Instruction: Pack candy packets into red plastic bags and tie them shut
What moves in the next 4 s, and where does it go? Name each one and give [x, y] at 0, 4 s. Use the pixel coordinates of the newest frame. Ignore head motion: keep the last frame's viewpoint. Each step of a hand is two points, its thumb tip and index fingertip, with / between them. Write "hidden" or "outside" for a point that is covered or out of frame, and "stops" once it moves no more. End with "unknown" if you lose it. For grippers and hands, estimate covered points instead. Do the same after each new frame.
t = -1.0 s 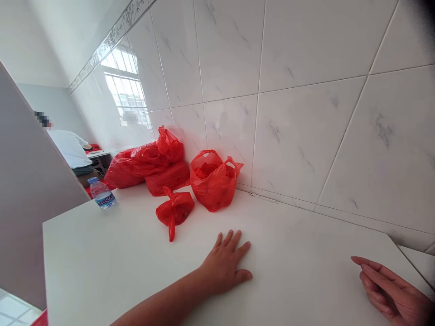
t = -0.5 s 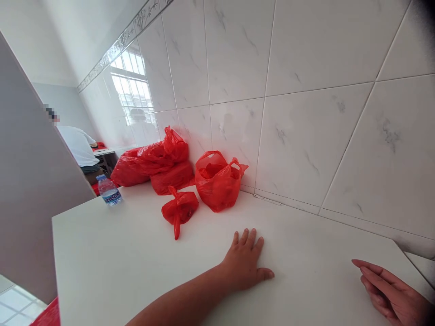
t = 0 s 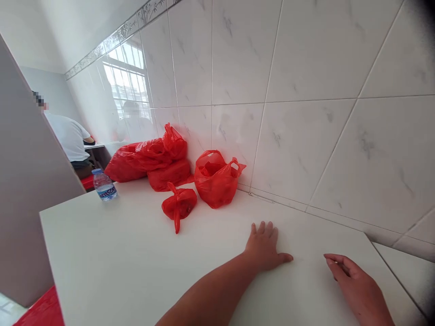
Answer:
left hand: [295, 258]/[278, 229] [323, 268]/[316, 247]
right hand: [328, 261]/[326, 260] outside

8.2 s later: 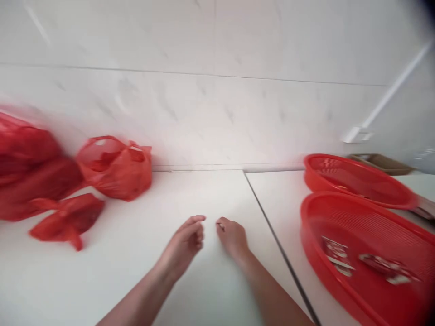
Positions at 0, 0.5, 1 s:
left hand: [201, 224]/[201, 222] [203, 210]/[209, 197] [194, 195]/[197, 194]

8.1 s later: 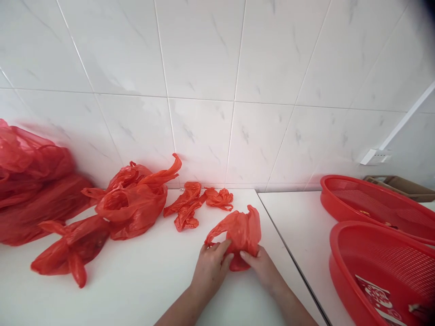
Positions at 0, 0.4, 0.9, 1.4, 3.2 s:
red plastic bag: [238, 235] [241, 239] [230, 266] [238, 236] [231, 281]
left hand: [229, 255]/[235, 249] [218, 244]/[211, 223] [225, 250]/[222, 246] [216, 243]/[215, 243] [194, 282]/[208, 294]
right hand: [241, 249]/[236, 246] [255, 237]/[242, 236] [237, 253]/[240, 264] [271, 232]/[272, 231] [254, 264]/[252, 258]

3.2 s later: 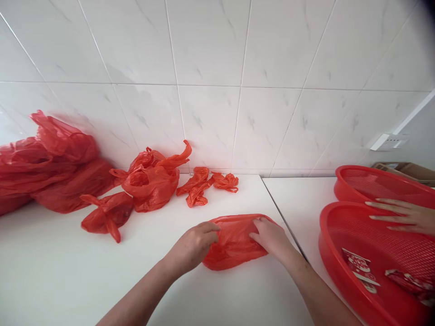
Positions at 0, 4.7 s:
left hand: [204, 239]/[216, 248] [201, 226]/[198, 222]
right hand: [254, 232]/[253, 228] [290, 183]/[292, 184]

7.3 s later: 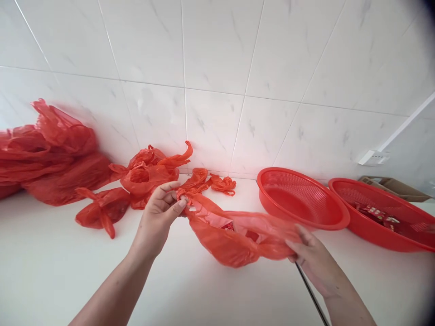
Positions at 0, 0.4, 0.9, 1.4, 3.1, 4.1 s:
red plastic bag: [232, 237] [236, 254] [247, 240] [230, 259] [240, 265] [37, 215]
left hand: [187, 199]/[181, 186] [183, 194]/[177, 184] [199, 211]/[210, 196] [227, 212]/[238, 204] [198, 279]/[198, 239] [4, 225]/outside
right hand: [284, 236]/[283, 230] [311, 249]/[318, 250] [314, 194]/[313, 197] [231, 213]/[225, 222] [267, 232]/[267, 223] unknown

